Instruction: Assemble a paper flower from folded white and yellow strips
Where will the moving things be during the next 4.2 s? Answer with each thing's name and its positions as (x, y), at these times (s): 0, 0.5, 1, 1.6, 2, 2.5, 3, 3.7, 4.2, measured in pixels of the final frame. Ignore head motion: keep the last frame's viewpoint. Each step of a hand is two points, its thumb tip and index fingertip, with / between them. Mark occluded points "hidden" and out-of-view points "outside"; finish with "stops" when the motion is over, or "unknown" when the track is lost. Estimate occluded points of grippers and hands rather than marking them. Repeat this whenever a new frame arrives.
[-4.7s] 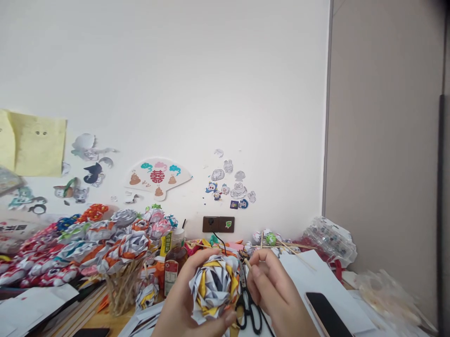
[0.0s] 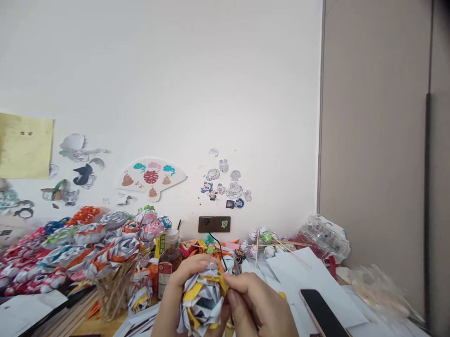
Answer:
white and yellow paper flower on a stem: hidden hidden (196, 278) (209, 281) (216, 293) (215, 291) (215, 290) (208, 281) (214, 282)
thin wooden stick: hidden hidden (241, 272) (274, 290) (274, 302) (280, 297) (288, 287) (269, 287) (278, 279)

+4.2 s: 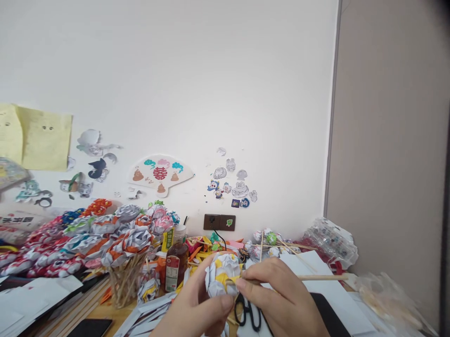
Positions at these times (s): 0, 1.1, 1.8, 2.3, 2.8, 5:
white and yellow paper flower on a stem: (224, 276) (225, 267) (225, 266) (242, 266) (255, 258) (206, 232)
thin wooden stick: (290, 278) (295, 294) (265, 276) (267, 273) (280, 267) hidden
left hand: (234, 290)/(231, 253) (234, 284)/(229, 246) (215, 252)/(225, 243) (231, 271)/(230, 247) (247, 281)/(244, 302) (210, 246)/(208, 260)
right hand: (249, 291)/(237, 287) (241, 293)/(224, 284) (252, 282)/(242, 256) (242, 274)/(240, 251) (255, 263)/(254, 244) (217, 302)/(214, 279)

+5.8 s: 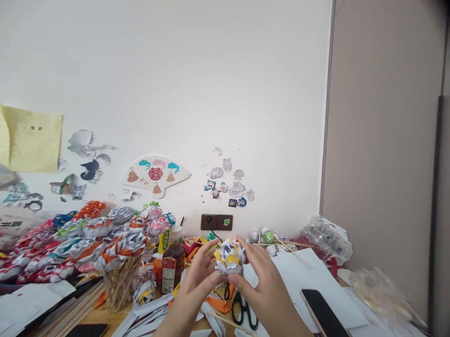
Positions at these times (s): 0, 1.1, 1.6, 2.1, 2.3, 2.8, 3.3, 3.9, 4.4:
white and yellow paper flower on a stem: (229, 257) (224, 261) (222, 261) (251, 249) (257, 243) (232, 251) (227, 254) (216, 265) (207, 260)
left hand: (219, 264)/(219, 240) (219, 259)/(219, 254) (219, 263)/(217, 254) (228, 280)/(219, 247) (227, 270)/(222, 251) (224, 263)/(221, 248) (223, 257)/(221, 250) (227, 273)/(223, 248) (218, 264)/(213, 244)
right hand: (231, 271)/(233, 238) (231, 272)/(229, 249) (234, 273)/(228, 246) (261, 247)/(245, 241) (265, 240)/(251, 250) (246, 248)/(235, 255) (239, 254)/(228, 252) (226, 280)/(226, 253) (243, 261)/(240, 242)

